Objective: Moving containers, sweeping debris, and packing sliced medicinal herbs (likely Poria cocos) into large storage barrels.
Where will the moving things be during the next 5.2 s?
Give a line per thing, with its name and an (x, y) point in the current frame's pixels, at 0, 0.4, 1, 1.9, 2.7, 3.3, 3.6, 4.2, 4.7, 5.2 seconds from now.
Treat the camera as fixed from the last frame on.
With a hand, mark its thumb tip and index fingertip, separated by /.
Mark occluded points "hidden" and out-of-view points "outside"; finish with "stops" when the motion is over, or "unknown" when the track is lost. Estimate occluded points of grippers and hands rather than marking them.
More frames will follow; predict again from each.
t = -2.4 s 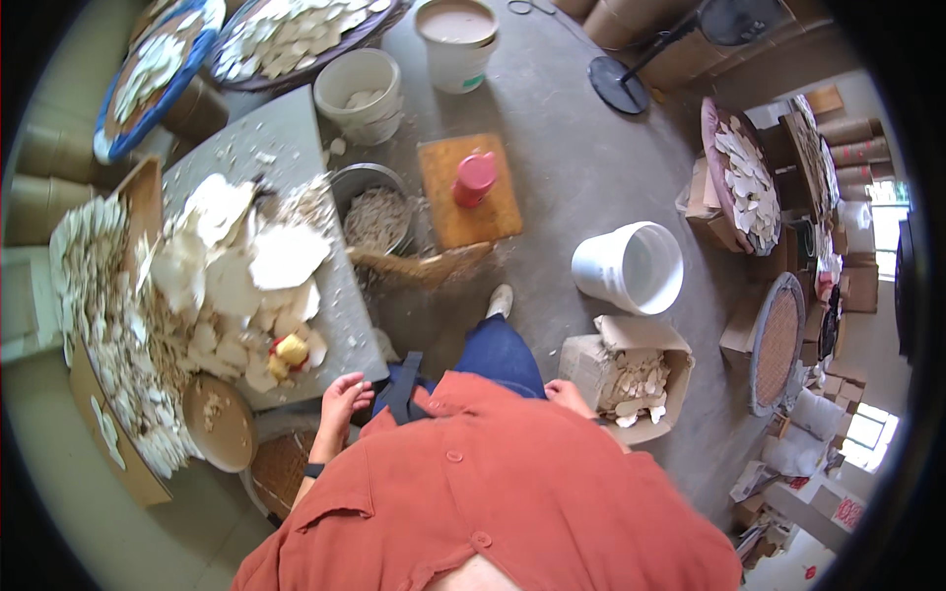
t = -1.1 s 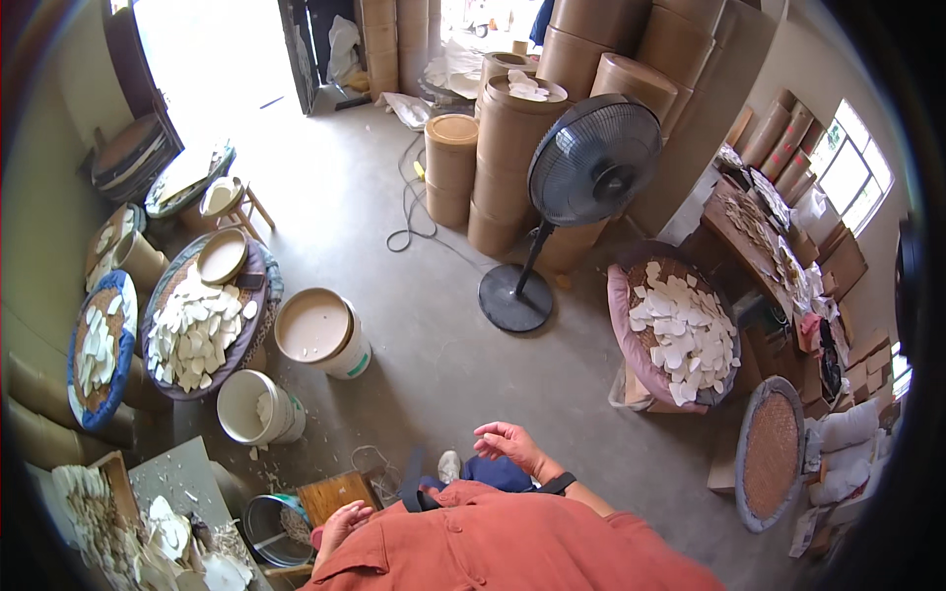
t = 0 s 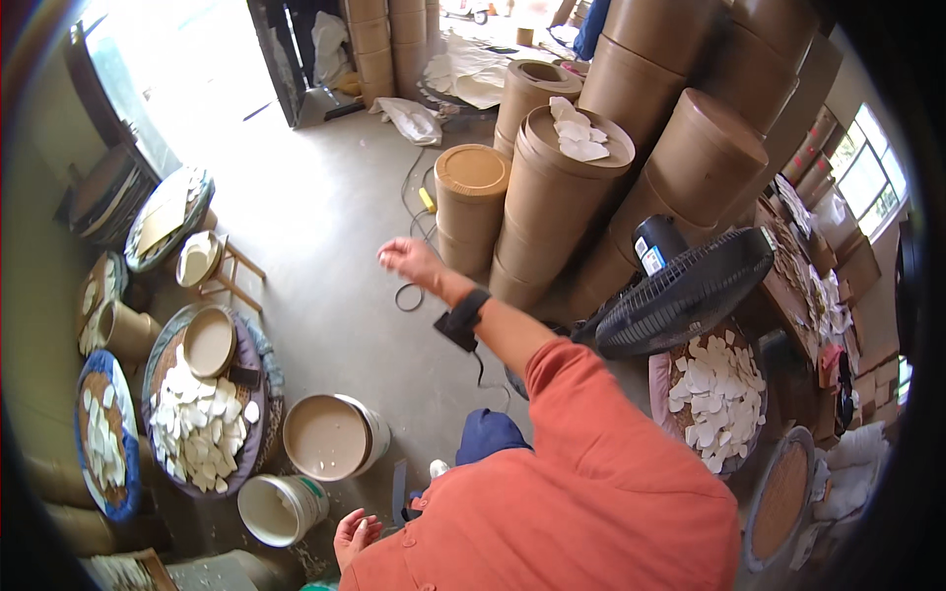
stack of white herb slices: (576, 130) (567, 130) (565, 143) (561, 158) (535, 95) (446, 140) (428, 148) (417, 146) (411, 140) (424, 133)
round brown cardboard barrel lid: (578, 140) (578, 140) (578, 140) (578, 140) (578, 140) (575, 136) (582, 114) (576, 116) (585, 88) (633, 104)
left hand: (363, 522)/(360, 512) (351, 377)/(350, 373) (387, 197)/(386, 199) (462, 110)/(466, 114) (475, 74)/(498, 90) (433, 97)/(443, 103) (418, 110)/(428, 115) (412, 113)/(420, 118) (400, 113)/(411, 117) (410, 119)/(421, 126)
right hand: (385, 254)/(382, 255) (540, 120)/(548, 113) (567, 104)/(571, 107) (568, 113)/(561, 112) (542, 61)/(542, 52) (537, 127)/(533, 112) (554, 97)/(553, 93) (548, 94)/(551, 88) (561, 67)/(557, 63) (589, 76)/(590, 68)

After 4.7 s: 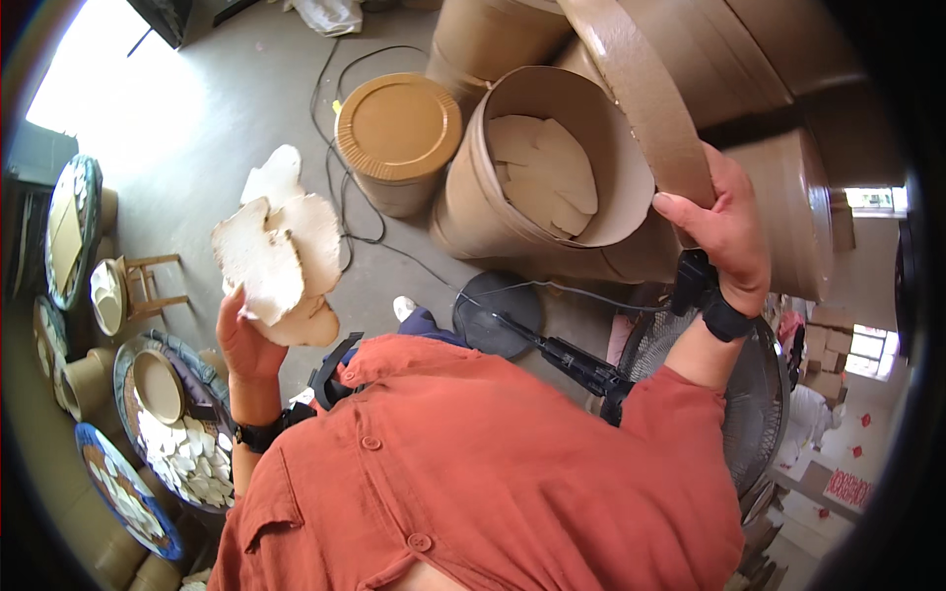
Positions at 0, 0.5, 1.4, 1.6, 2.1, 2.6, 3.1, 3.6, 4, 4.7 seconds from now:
stack of white herb slices: (279, 254) (304, 231) (313, 242) (305, 247) (280, 240) (271, 267) (222, 229) (157, 205) (187, 178) (199, 170)
round brown cardboard barrel lid: (645, 92) (711, 136) (685, 132) (666, 133) (533, 132) (437, 163) (347, 143) (268, 117) (298, 96) (310, 95)
angular white herb slice: hidden (552, 145) (552, 145) (552, 145) (552, 145) (552, 145) (552, 145) (552, 126) (547, 125) (531, 118)
left hand: (232, 290)/(260, 253) (259, 266)/(287, 235) (267, 269)/(293, 243) (263, 277)/(288, 250) (241, 265)/(271, 227) (241, 297)/(263, 264) (196, 249)/(217, 229) (147, 231)/(163, 216) (168, 198)/(190, 186) (178, 186)/(198, 178)
right hand: (664, 199)/(653, 147) (707, 221)/(716, 174) (687, 227)/(694, 179) (677, 222)/(682, 174) (498, 250)/(494, 241) (419, 316)/(418, 308) (333, 293)/(331, 274) (525, 136)/(534, 144) (514, 134)/(523, 129) (557, 111)/(556, 112)

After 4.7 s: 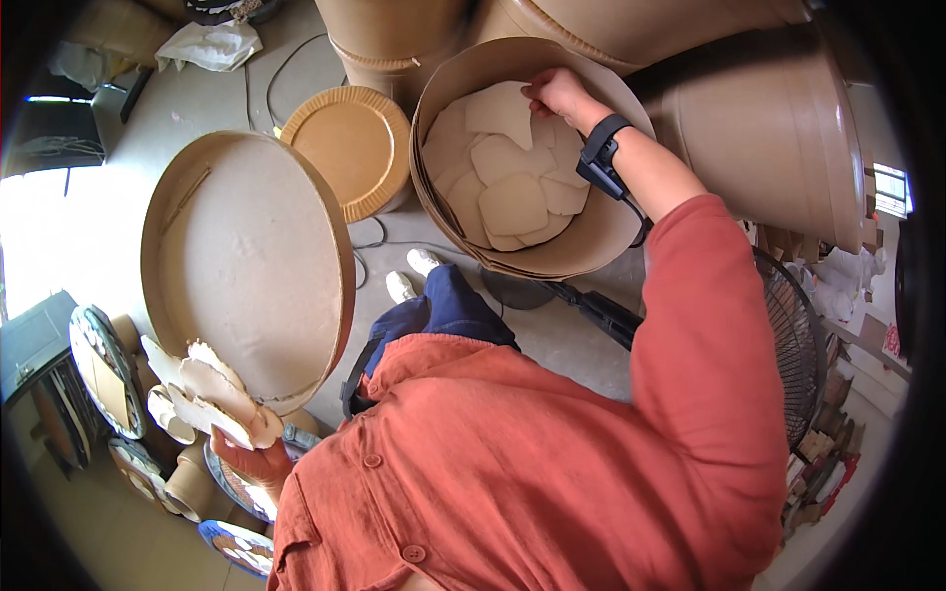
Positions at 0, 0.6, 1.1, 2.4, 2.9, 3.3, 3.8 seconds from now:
stack of white herb slices: (211, 393) (213, 386) (213, 382) (217, 387) (219, 390) (220, 392) (214, 356)
round brown cardboard barrel lid: (247, 272) (249, 267) (255, 263) (256, 268) (258, 271) (257, 271) (304, 216)
squarish white herb slice: (513, 204) (513, 204) (513, 204) (513, 204) (479, 153) (462, 129) (499, 131)
left hand: (212, 428)/(216, 394) (216, 417)/(217, 392) (218, 412)/(220, 385) (216, 420)/(221, 386) (220, 426)/(224, 390) (220, 431)/(224, 391) (203, 389)/(210, 352)
right hand: (527, 93)/(526, 90) (530, 172)/(546, 161) (523, 186)/(524, 163) (526, 154)/(518, 155) (478, 118)/(474, 118) (490, 118)/(483, 115) (549, 75)/(542, 87)

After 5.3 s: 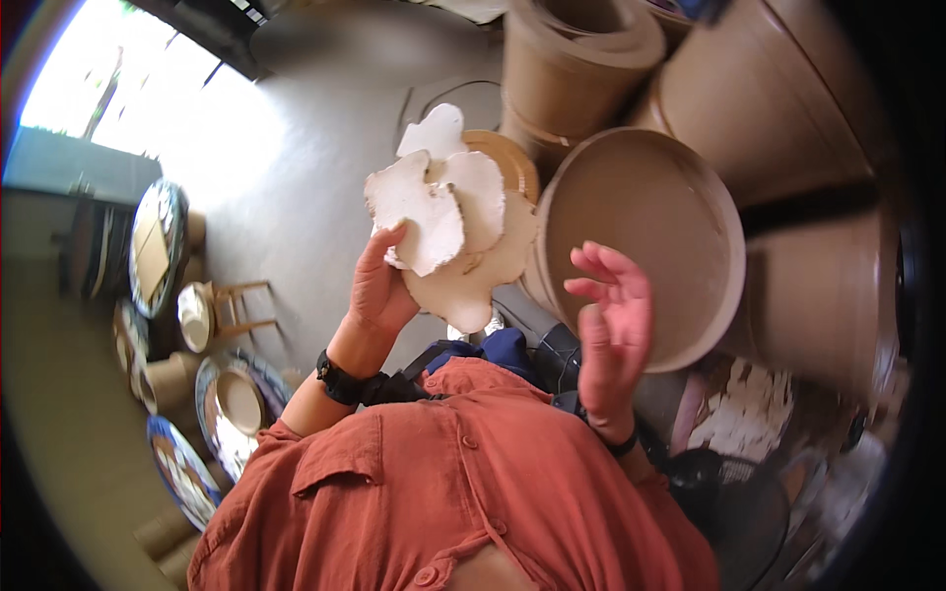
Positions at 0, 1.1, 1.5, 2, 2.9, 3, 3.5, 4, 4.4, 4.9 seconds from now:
stack of white herb slices: (448, 219) (291, 545) (311, 575) outside (345, 587) (332, 586) (311, 577) stops
left hand: (399, 224)/(427, 198) (293, 562)/(282, 546) (317, 589)/(308, 578) outside outside outside outside outside outside outside
right hand: (598, 304)/(614, 249) (283, 542)/(268, 522) (300, 571)/(291, 560) outside (343, 590)/(341, 586) (331, 590)/(329, 584) (318, 580)/(319, 576) (320, 582)/(320, 579) (367, 590)/(370, 589) (421, 589)/(417, 585)

